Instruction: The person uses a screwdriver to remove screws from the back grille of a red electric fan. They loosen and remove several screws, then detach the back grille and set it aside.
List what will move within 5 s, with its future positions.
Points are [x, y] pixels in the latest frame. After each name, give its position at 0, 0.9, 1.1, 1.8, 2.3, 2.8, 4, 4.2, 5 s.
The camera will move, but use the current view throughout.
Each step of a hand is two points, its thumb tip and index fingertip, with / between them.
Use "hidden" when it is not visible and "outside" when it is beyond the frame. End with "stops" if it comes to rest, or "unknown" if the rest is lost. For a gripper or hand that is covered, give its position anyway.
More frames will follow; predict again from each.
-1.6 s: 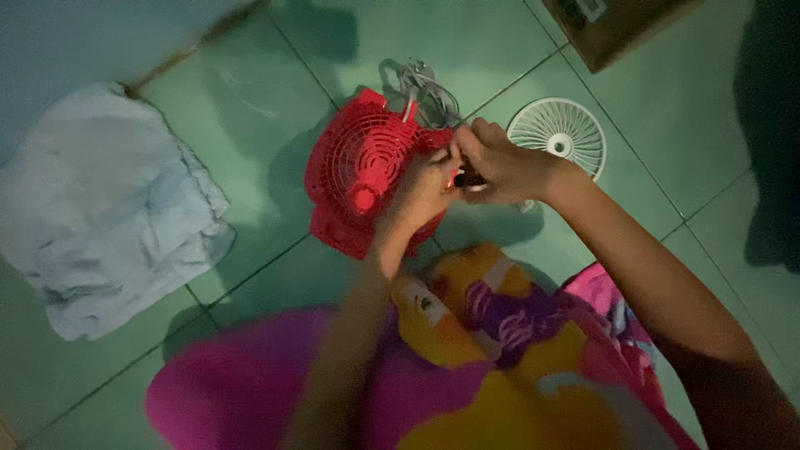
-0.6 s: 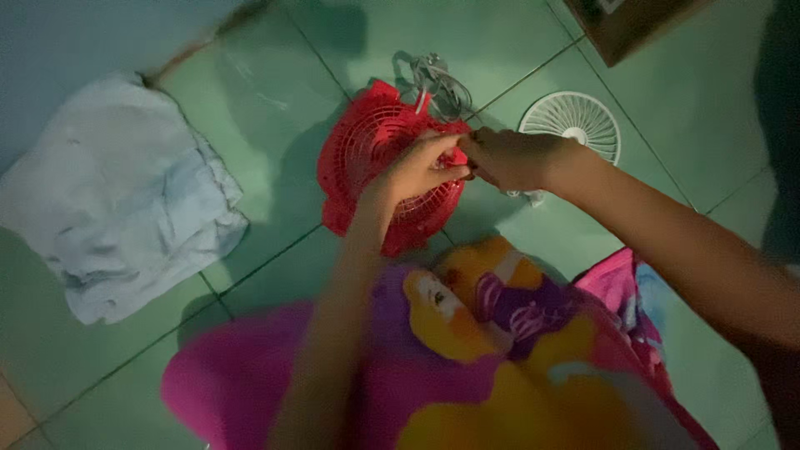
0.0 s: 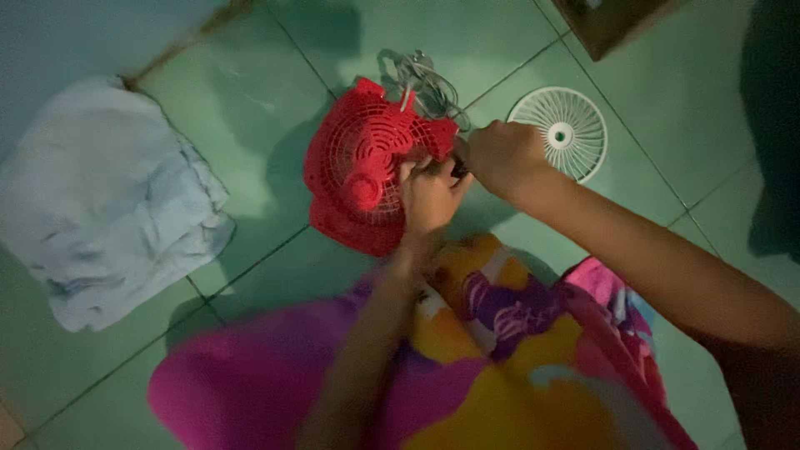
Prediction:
left hand: [473, 173]/[452, 166] [479, 167]/[453, 155] [473, 167]/[450, 139] [383, 132]/[362, 111] [381, 130]/[357, 105] [455, 184]/[458, 152] [481, 175]/[459, 150] [473, 177]/[451, 144] [311, 170]/[307, 179]
right hand: [465, 157]/[493, 170] [463, 155]/[488, 158] [455, 170]/[469, 145] [429, 183]/[442, 126] [443, 178]/[445, 136] [446, 192]/[453, 142] [455, 141]/[489, 146] [459, 154]/[466, 134] [452, 153]/[476, 145]

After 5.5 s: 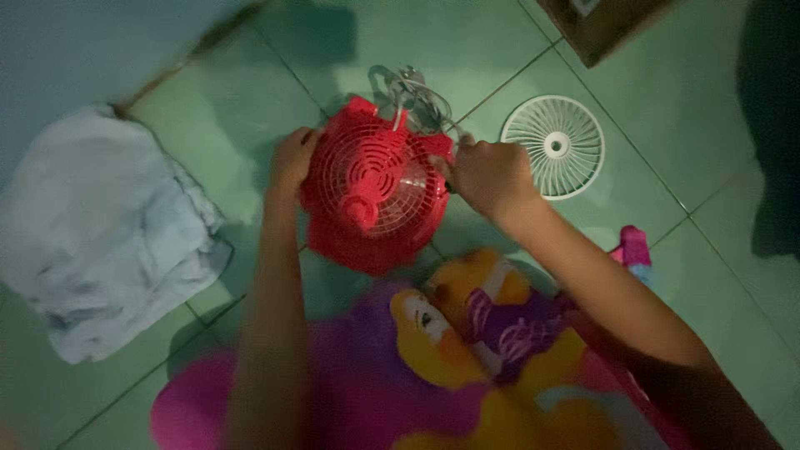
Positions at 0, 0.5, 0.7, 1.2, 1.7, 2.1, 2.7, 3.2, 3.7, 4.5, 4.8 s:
red electric fan: [375, 188] [373, 193] [373, 199] [377, 199] [375, 203] [374, 203] stops
black and yellow screwdriver: [452, 185] [450, 187] [461, 184] [531, 190] [511, 202] [500, 199] [473, 196] [472, 186] [465, 183] [460, 185] [446, 184]
left hand: [317, 131]/[314, 139] [358, 113]/[347, 117] [360, 116]/[355, 118] [340, 115]/[329, 116] [343, 118]/[340, 117] [339, 117]/[335, 119] [342, 117]/[336, 119] [345, 118]/[335, 116] [357, 109]/[352, 109] [419, 190]/[424, 161] [444, 194]/[446, 168]
right hand: [442, 175]/[465, 149] [438, 197]/[438, 149] [448, 188]/[466, 162] [547, 179]/[541, 189] [524, 192]/[525, 199] [509, 193]/[514, 195] [466, 196]/[487, 188] [468, 198]/[475, 184] [458, 187]/[460, 155] [467, 196]/[451, 161] [445, 200]/[426, 155]

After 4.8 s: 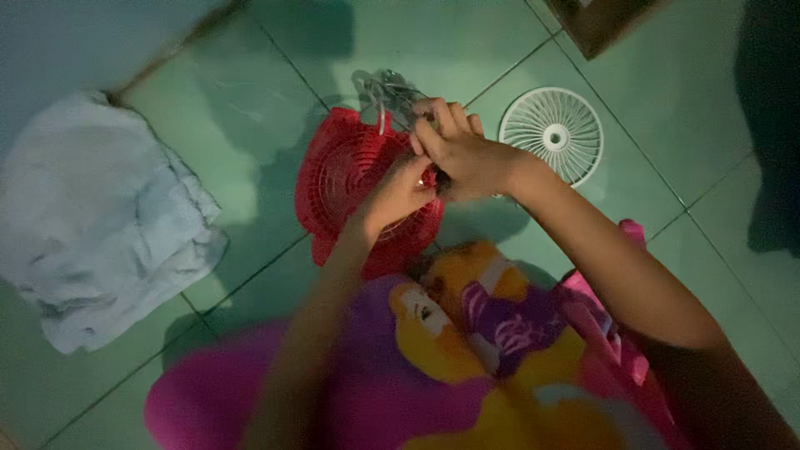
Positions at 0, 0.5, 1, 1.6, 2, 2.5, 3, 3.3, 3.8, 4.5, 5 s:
black and yellow screwdriver: [442, 179] [445, 177] [441, 162] [449, 179] [450, 181] [450, 183] [446, 177] [446, 166] [453, 179] stops
left hand: [440, 189]/[442, 163] [467, 174]/[444, 170] [451, 185]/[443, 148] [458, 187]/[436, 150] [461, 196]/[441, 153] [463, 190]/[442, 150] [461, 184]/[446, 153] [451, 187]/[438, 166] [460, 183]/[440, 160] [464, 195]/[452, 173] [471, 183]/[441, 157]
right hand: [441, 195]/[422, 150] [438, 159]/[480, 173] [439, 173]/[452, 160] [429, 165]/[452, 152] [444, 184]/[452, 156] [432, 153]/[462, 142] [446, 180]/[459, 170] [448, 183]/[457, 154] [451, 167]/[482, 154] [461, 190]/[456, 168] [452, 162]/[478, 148]

